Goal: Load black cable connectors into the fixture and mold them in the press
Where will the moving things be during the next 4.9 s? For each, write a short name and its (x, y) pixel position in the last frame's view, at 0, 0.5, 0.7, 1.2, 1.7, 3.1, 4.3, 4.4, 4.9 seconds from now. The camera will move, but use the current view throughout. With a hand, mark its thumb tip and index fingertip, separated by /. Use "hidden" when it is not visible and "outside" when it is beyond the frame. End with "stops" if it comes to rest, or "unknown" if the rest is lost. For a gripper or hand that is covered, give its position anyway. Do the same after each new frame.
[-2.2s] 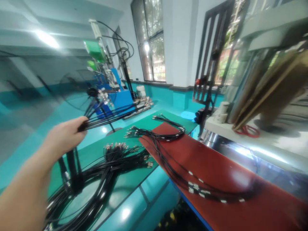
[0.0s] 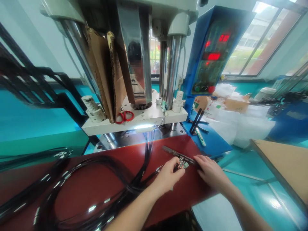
black cable bundle with metal connectors: (99, 160) (101, 162) (104, 162) (110, 160) (109, 158) (112, 158) (110, 156) (109, 156) (107, 157)
metal fixture bar: (185, 158) (188, 162) (197, 161) (195, 159) (192, 156) stops
left hand: (185, 169)/(182, 169) (188, 176)/(188, 173) (192, 177)/(190, 180) (191, 176)/(192, 182) (192, 176)/(193, 183) (191, 169)/(188, 170) (190, 168)/(188, 169) (190, 168)/(188, 170) (186, 155)/(182, 162)
right hand: (199, 166)/(192, 157) (194, 175)/(196, 179) (200, 165)/(193, 168) (198, 164)/(195, 175) (197, 166)/(191, 172) (196, 166)/(191, 159) (195, 167)/(189, 160) (195, 167)/(189, 160) (196, 167)/(191, 160)

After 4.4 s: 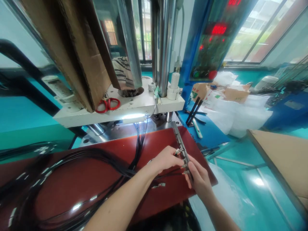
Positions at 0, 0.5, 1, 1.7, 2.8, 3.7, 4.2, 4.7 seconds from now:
black cable bundle with metal connectors: (90, 153) (88, 153) (86, 154) (88, 154) (86, 153) (84, 153) stops
metal fixture bar: (183, 151) (185, 150) (185, 150) (183, 152) (183, 152) (182, 151) (177, 153) (179, 153)
left hand: (184, 163)/(181, 165) (180, 150)/(176, 156) (177, 158)/(174, 153) (181, 155)/(176, 156) (170, 146)/(168, 146) (170, 141)/(168, 148) (170, 147)/(168, 153) (162, 136)/(160, 138)
right hand: (189, 162)/(183, 154) (191, 162)/(186, 154) (191, 162)/(186, 154) (188, 162)/(182, 154) (188, 162)/(182, 155) (188, 163)/(182, 155) (182, 167)/(179, 156) (185, 164)/(181, 156)

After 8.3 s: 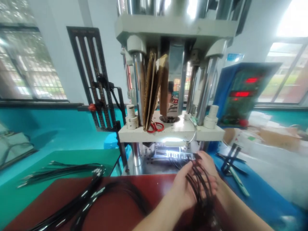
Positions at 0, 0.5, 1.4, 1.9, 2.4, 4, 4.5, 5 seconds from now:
black cable bundle with metal connectors: (202, 192) outside outside outside (197, 207) (71, 147) (85, 165) (81, 174)
metal fixture bar: (185, 156) (222, 169) (231, 215) (227, 215) stops
left hand: (192, 163)/(206, 170) (249, 224)/outside outside outside (203, 188)/(206, 203) (16, 134)/(17, 137) (67, 157)/(61, 155) outside/(153, 213)
right hand: (200, 152)/(199, 155) (254, 174)/(250, 175) outside outside/(303, 189) outside unknown

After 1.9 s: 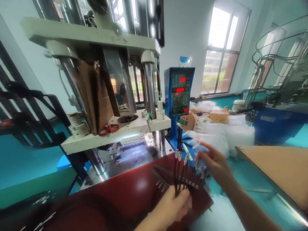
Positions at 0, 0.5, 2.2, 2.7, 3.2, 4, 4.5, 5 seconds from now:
black cable bundle with metal connectors: (84, 199) (84, 199) (84, 199) (84, 199) (80, 205) (82, 205) stops
black cable bundle with metal connectors: (178, 189) (133, 176) outside (14, 201) (7, 210) stops
left hand: (191, 188)/(189, 205) (139, 161)/(144, 171) outside outside outside/(113, 203) (171, 217)/(168, 214) (170, 207)/(172, 203) (168, 206)/(168, 211)
right hand: (202, 148)/(199, 141) (190, 190)/(187, 177) unknown

